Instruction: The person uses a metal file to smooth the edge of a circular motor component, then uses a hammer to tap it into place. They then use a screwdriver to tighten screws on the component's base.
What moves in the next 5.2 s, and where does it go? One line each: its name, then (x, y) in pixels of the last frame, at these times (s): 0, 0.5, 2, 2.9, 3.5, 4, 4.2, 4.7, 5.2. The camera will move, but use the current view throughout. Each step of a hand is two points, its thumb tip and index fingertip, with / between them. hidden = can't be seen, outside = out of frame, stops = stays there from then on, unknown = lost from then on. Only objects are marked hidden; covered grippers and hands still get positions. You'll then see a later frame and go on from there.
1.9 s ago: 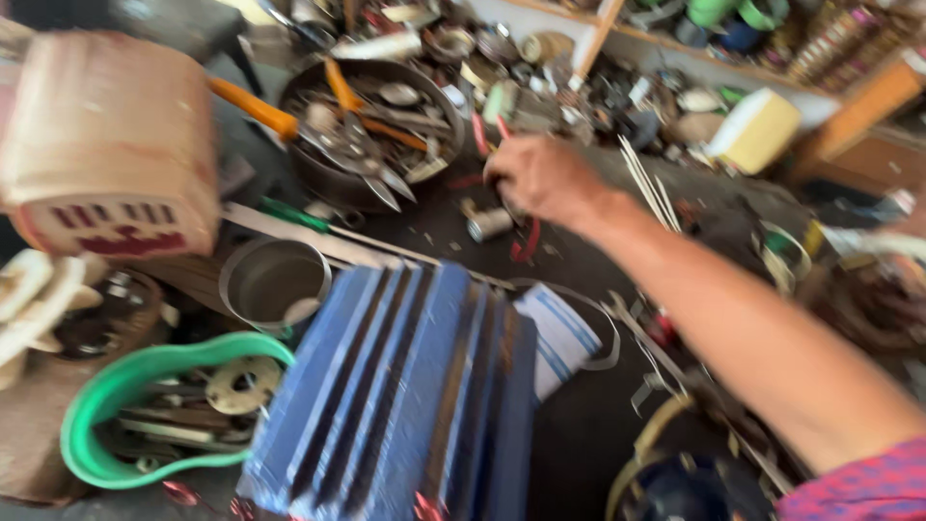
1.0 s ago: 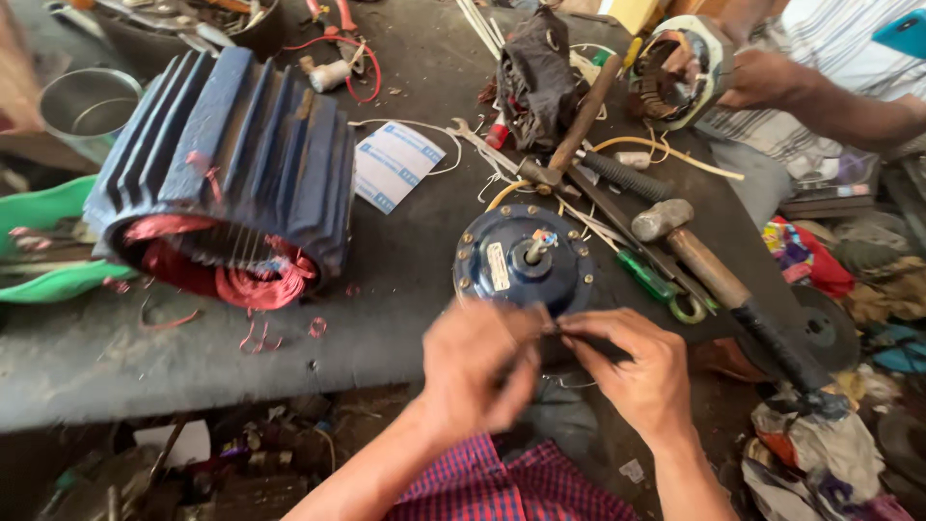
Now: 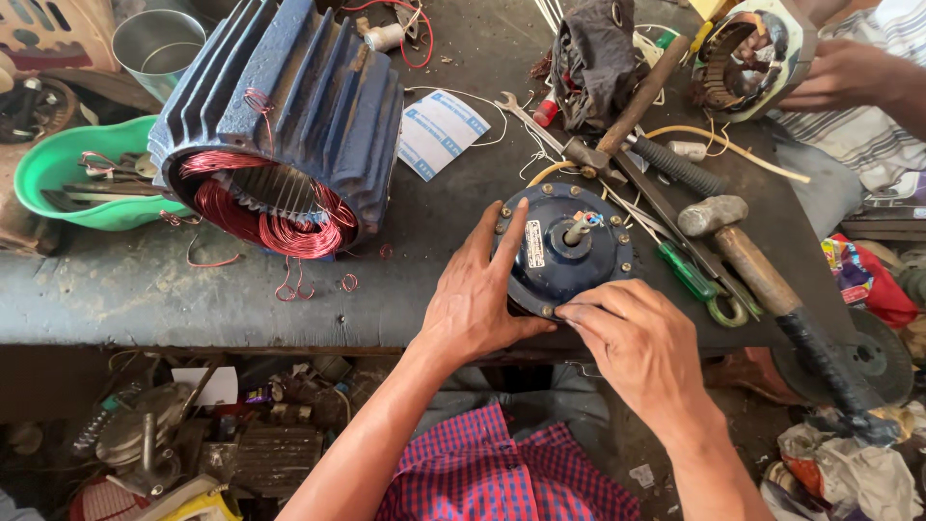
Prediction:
green-handled screwdriver: (663, 246) (663, 246) (860, 309) (740, 304) (696, 316) (664, 312) (668, 309) (667, 299) (684, 292)
small metal screw: (556, 311) (560, 311) (595, 312) (588, 314) (589, 316) stops
left hand: (548, 330)/(518, 200) (548, 333)/(524, 204) (568, 267)/(532, 172) (574, 271)/(535, 176) stops
right hand: (572, 321)/(566, 311) (569, 320)/(570, 308) outside (787, 320)/(880, 291) (711, 322)/(794, 291) (684, 344)/(714, 273) (677, 329)/(699, 238) (681, 310)/(710, 224) (720, 300)/(745, 229)

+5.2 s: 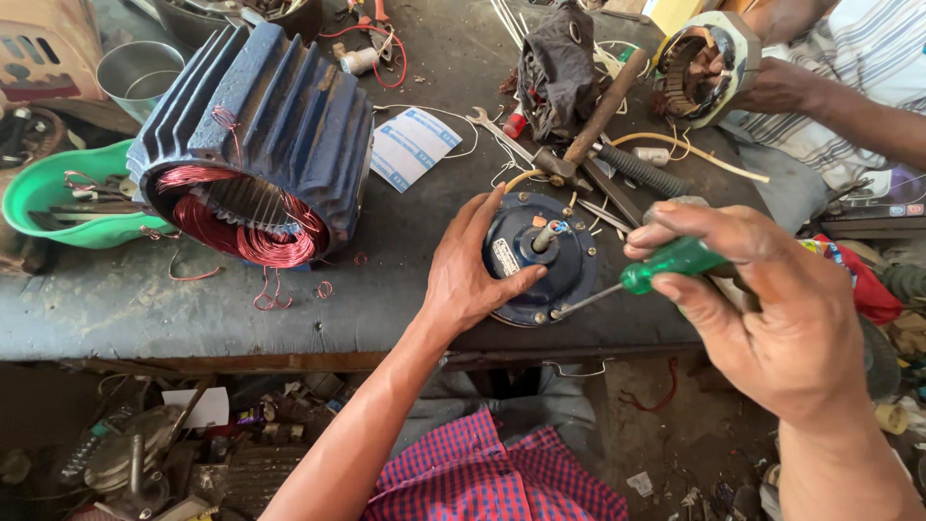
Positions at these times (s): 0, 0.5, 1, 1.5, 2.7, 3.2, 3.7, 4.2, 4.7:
green-handled screwdriver: (634, 279) (645, 306) (672, 302) (682, 284) (677, 311) (650, 309) (646, 318) (637, 309) (644, 314)
left hand: (542, 273)/(498, 181) (559, 254)/(515, 162) (557, 252)/(504, 175) (556, 252)/(502, 172) (503, 234)/(474, 185) (503, 242)/(474, 186) stops
right hand: (651, 279)/(661, 210) (652, 310)/(677, 262) (681, 293)/(738, 243) (686, 296)/(732, 253) (699, 344)/(716, 314) (694, 335)/(690, 314) (682, 343)/(682, 316) (678, 337)/(668, 309) (690, 329)/(695, 310)

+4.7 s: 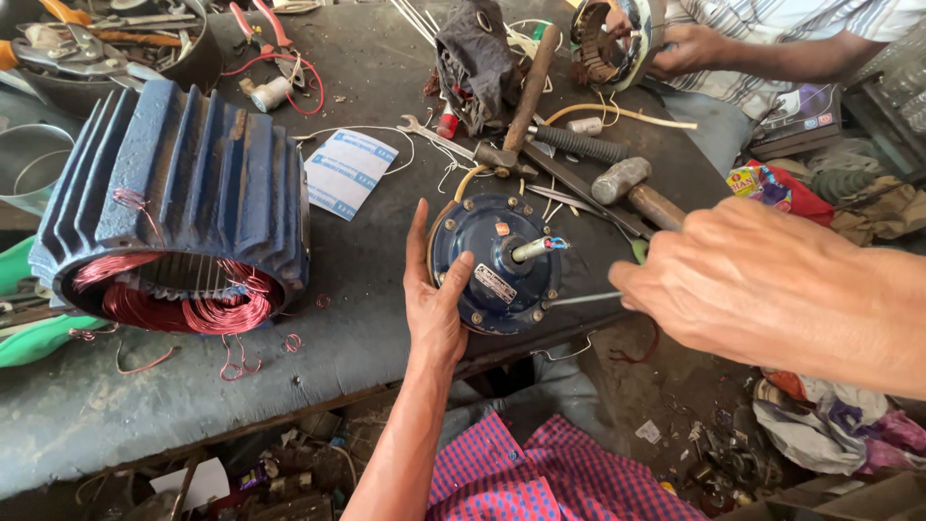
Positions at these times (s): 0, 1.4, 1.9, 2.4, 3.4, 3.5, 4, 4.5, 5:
round dark blue fan motor: (493, 262) (493, 263) (490, 259) (479, 251) (472, 245) (480, 252) (488, 257) (477, 236) (476, 239)
green-handled screwdriver: (622, 294) (627, 296) (652, 296) (656, 318) (712, 317) (723, 305) (680, 299) (740, 347) (667, 326)
small metal screw: (546, 304) (537, 308) (522, 292) (512, 281) (530, 285) (525, 287) (506, 279) (520, 280) (530, 281)
left hand: (473, 255)/(423, 201) (466, 252)/(425, 202) (469, 252)/(423, 201) (468, 250)/(428, 198) (468, 248)/(432, 197) (471, 251)/(436, 199) (473, 258)/(437, 207) (466, 242)/(439, 203) (455, 239)/(427, 199)
right hand: (669, 299)/(670, 279) (697, 315)/(665, 288) (710, 336)/(629, 294) (713, 336)/(668, 321) (750, 332)/(705, 313) (736, 328)/(688, 304) (755, 332)/(660, 299) (757, 386)/(714, 347) (739, 358)/(685, 326)

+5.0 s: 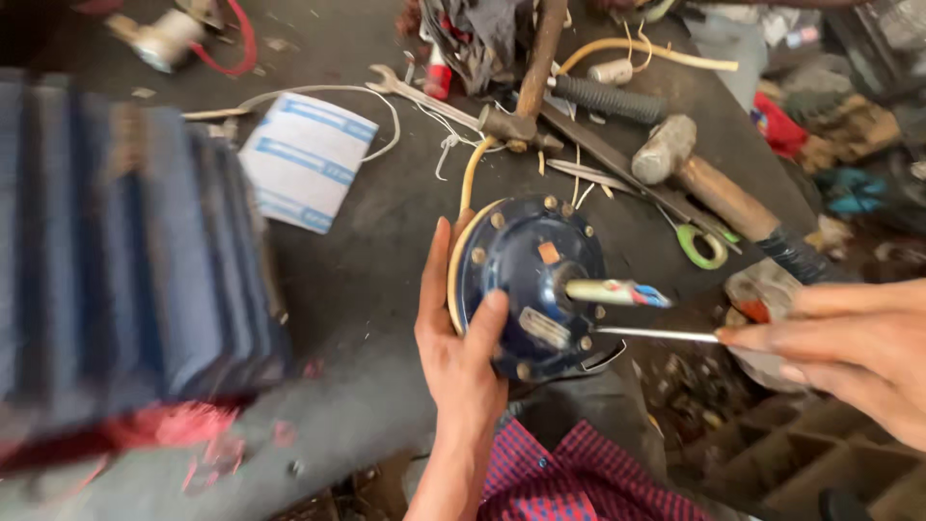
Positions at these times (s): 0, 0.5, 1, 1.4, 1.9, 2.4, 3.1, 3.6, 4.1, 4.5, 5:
round dark blue fan motor: (527, 288) (527, 284) (582, 294) (583, 289) (574, 293) (539, 268) (629, 272) (638, 276) (600, 268) (572, 255) (566, 259)
green-handled screwdriver: (716, 339) (765, 351) (774, 335) (755, 334) (763, 336) (774, 337) (794, 338) (799, 332) (815, 344) (807, 315) (796, 310)
small metal screw: (592, 330) (540, 331) stops
left hand: (505, 298)/(448, 229) (487, 252)/(445, 198) (565, 289)/(579, 213) (592, 277)/(538, 184) (602, 290)/(490, 182) (468, 246)/(440, 201) (602, 264)/(558, 152) (613, 237)/(591, 161) (565, 227)/(524, 160) (535, 225)/(467, 149) (531, 228)/(467, 153)
right hand: (802, 378)/(739, 341) (775, 384)/(760, 336) (783, 362)/(779, 323) (769, 363)/(761, 326) (777, 366)/(772, 325) (793, 369)/(789, 330) (813, 366)/(808, 330) (822, 367)/(817, 330) (844, 379)/(838, 342) (844, 353)/(833, 322) (827, 351)/(816, 318)

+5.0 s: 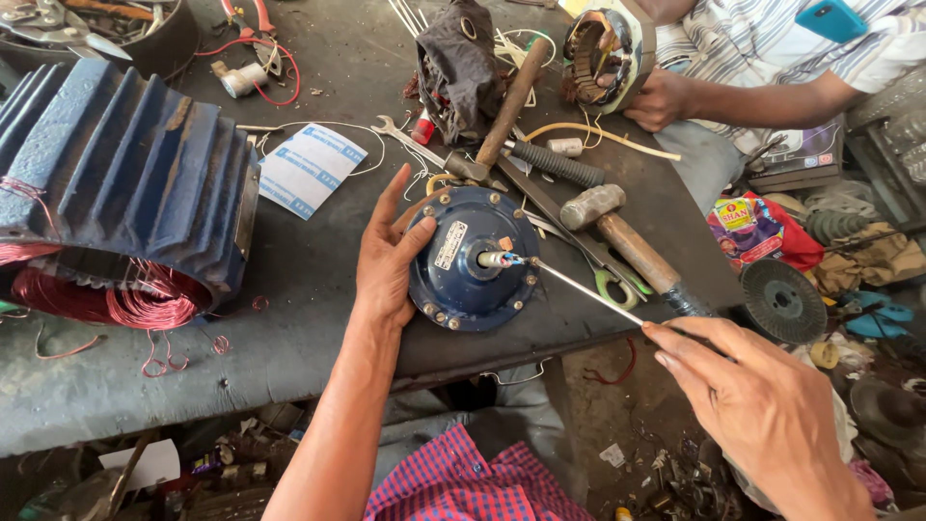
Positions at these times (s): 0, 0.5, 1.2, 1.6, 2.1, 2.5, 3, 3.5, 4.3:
green-handled screwdriver: (638, 321) (631, 303) (624, 268) (626, 269) (618, 271) (602, 259) (604, 247) (619, 251) (630, 245)
left hand: (437, 222)/(408, 165) (435, 222)/(409, 167) (434, 221)/(412, 168) (434, 220)/(412, 170) (437, 221)/(416, 169) (437, 222)/(417, 170) (441, 224)/(423, 172) (454, 239)/(436, 177) (447, 243)/(437, 188)
right hand: (660, 360)/(652, 330) (664, 353)/(656, 316) (674, 303)/(641, 268) (683, 313)/(643, 269) (668, 302)/(658, 274) (647, 277)/(636, 252) (649, 267)/(646, 247) (660, 292)/(609, 251) (685, 261)/(656, 248)

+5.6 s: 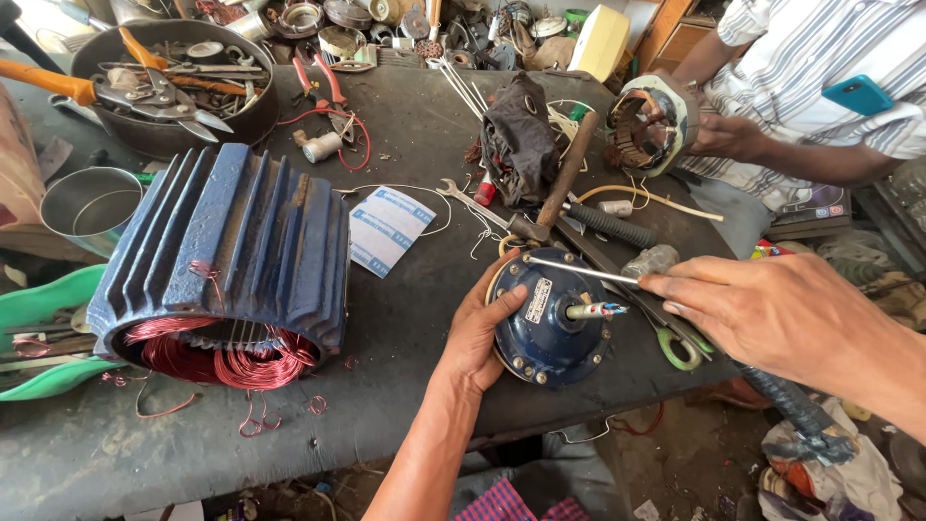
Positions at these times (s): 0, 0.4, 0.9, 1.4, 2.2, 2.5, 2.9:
green-handled screwdriver: (634, 281) (630, 282) (614, 251) (593, 244) (608, 253) (608, 256) (621, 267)
left hand: (522, 289)/(520, 252) (522, 289)/(520, 252) (522, 290)/(517, 253) (519, 290)/(515, 253) (526, 301)/(520, 252) (525, 304)/(519, 254) (534, 308)/(528, 254)
right hand: (687, 319)/(650, 281) (675, 314)/(645, 276) (643, 256)/(647, 236) (660, 249)/(635, 232) (698, 267)/(619, 229) (693, 275)/(621, 237) (695, 291)/(632, 260)

